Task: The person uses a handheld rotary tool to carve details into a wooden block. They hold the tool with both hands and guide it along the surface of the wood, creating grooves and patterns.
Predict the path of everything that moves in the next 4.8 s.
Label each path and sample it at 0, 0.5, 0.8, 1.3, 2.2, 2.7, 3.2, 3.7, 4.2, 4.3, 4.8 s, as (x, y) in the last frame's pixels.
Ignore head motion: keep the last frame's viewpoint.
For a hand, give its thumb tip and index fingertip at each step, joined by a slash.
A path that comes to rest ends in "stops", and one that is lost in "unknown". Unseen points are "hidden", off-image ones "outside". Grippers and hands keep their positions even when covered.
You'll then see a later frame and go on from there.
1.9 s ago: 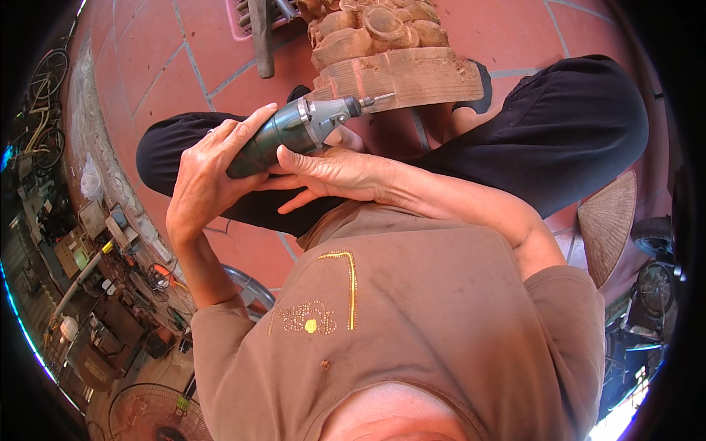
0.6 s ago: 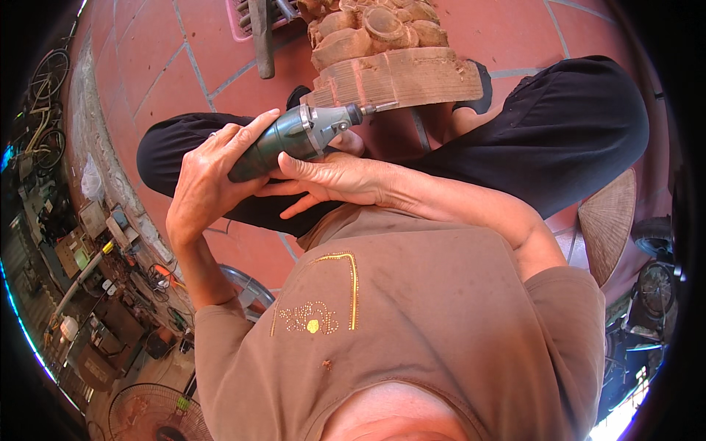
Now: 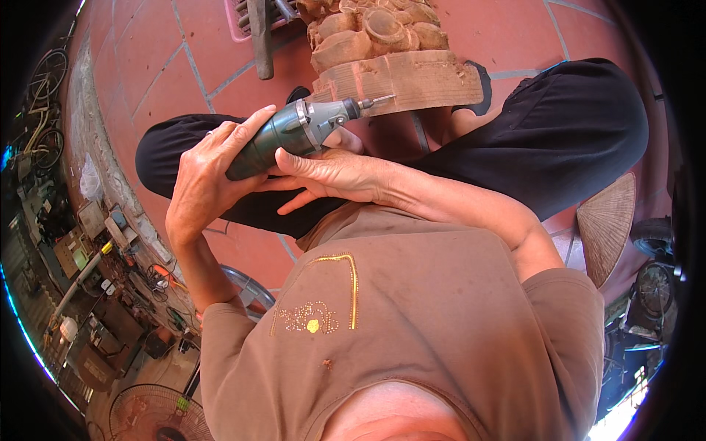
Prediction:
green and silver rotary tool: (292, 129) (289, 119) (289, 113) (285, 103) (287, 117) (290, 127) (293, 135) (288, 122) (286, 109) stops
left hand: (261, 175)/(271, 104) (262, 168)/(267, 95) (260, 163)/(266, 91) (258, 154)/(262, 82) (259, 166)/(263, 95) (258, 174)/(266, 105) (259, 179)/(272, 112) (261, 171)/(267, 100) (259, 159)/(263, 88) stops
right hand: (279, 150)/(251, 159) (276, 142)/(250, 154) (275, 137)/(251, 147) (272, 123)/(246, 141) (271, 139)/(247, 150) (273, 150)/(247, 161) (279, 159)/(251, 165) (274, 147)/(249, 157) (273, 130)/(248, 146) stops

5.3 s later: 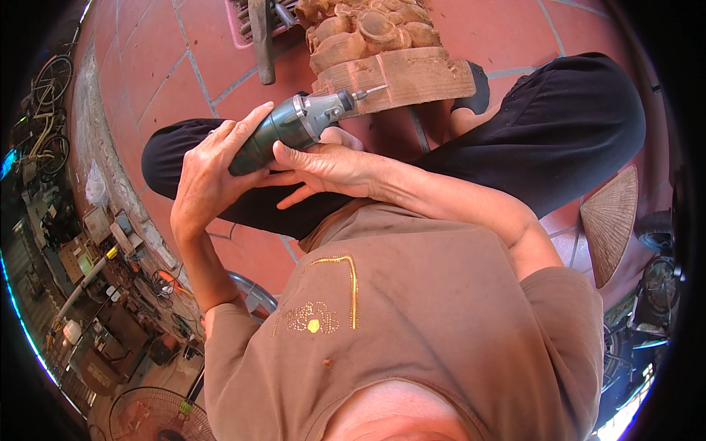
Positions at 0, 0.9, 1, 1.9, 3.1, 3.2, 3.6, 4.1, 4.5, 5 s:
green and silver rotary tool: (291, 123) (295, 135) (295, 134) (292, 119) (293, 120) (293, 118) (291, 107) (290, 101) (291, 109) (293, 121)
left hand: (264, 171)/(269, 102) (263, 179)/(275, 113) (264, 179)/(275, 112) (268, 167)/(271, 98) (268, 168)/(273, 97) (268, 167)/(272, 96) (266, 156)/(269, 88) (268, 152)/(267, 83) (267, 158)/(268, 89) (266, 169)/(271, 100)
right hand: (275, 145)/(252, 156) (282, 157)/(258, 166) (281, 155)/(257, 166) (278, 142)/(255, 156) (280, 142)/(255, 157) (279, 140)/(256, 156) (277, 128)/(255, 143) (278, 117)/(252, 141) (276, 126)/(253, 143) (278, 141)/(253, 159)

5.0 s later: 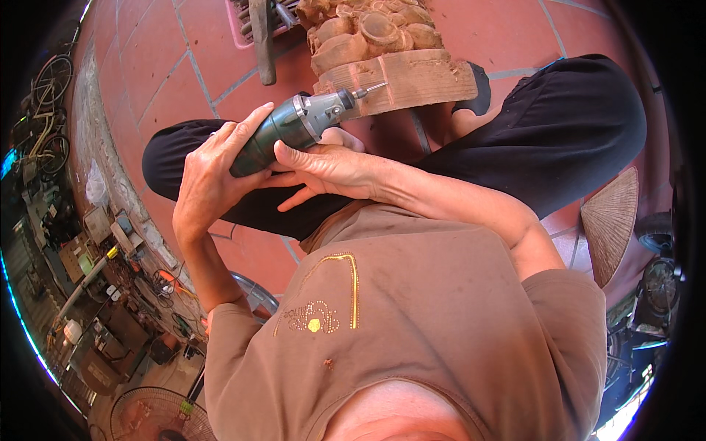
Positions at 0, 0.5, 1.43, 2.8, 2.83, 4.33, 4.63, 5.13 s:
green and silver rotary tool: (291, 123) (295, 136) (294, 129) (294, 135) (294, 135) (291, 120) (290, 111) (289, 102)
left hand: (265, 171)/(269, 102) (263, 180)/(275, 113) (266, 176)/(273, 107) (266, 183)/(273, 113) (266, 182)/(273, 113) (266, 168)/(270, 99) (265, 162)/(268, 92) (264, 153)/(265, 84)

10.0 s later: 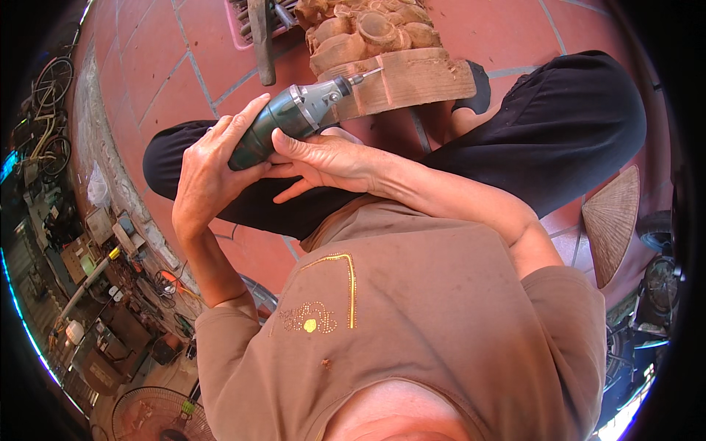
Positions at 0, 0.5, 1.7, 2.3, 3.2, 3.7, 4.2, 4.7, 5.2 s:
right hand: (275, 131)/(252, 146) (274, 130)/(251, 145) (272, 140)/(251, 154) (273, 145)/(251, 160) (275, 141)/(252, 159) (277, 140)/(255, 155) (277, 139)/(255, 155) (274, 142)/(251, 160) (272, 146)/(247, 165)

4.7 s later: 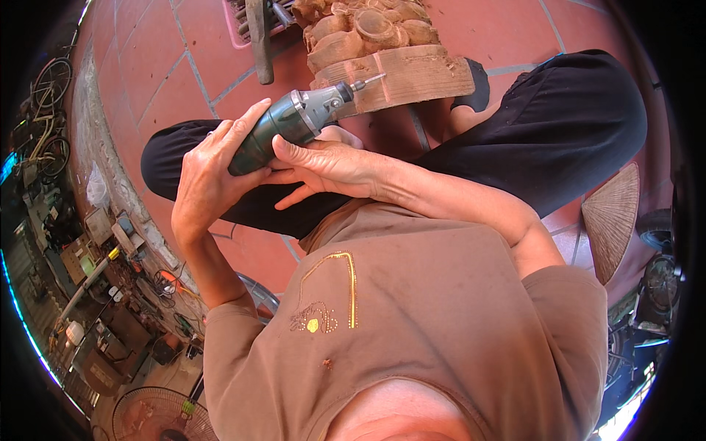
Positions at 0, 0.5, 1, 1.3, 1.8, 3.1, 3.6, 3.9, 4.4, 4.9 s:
green and silver rotary tool: (289, 118) (286, 121) (286, 117) (285, 121) (289, 125) (288, 124) (291, 133) stops
left hand: (264, 169)/(266, 98) (260, 173)/(263, 103) (261, 168)/(262, 97) (260, 172)/(262, 101) (262, 176)/(266, 105) (262, 175)/(264, 103) (263, 183)/(269, 111) (261, 184)/(271, 114) stops
right hand: (274, 139)/(251, 158) (272, 143)/(247, 163) (271, 136)/(250, 159) (270, 142)/(247, 162) (275, 144)/(248, 167) (273, 145)/(248, 165) (278, 150)/(250, 169) (280, 153)/(251, 170) unknown

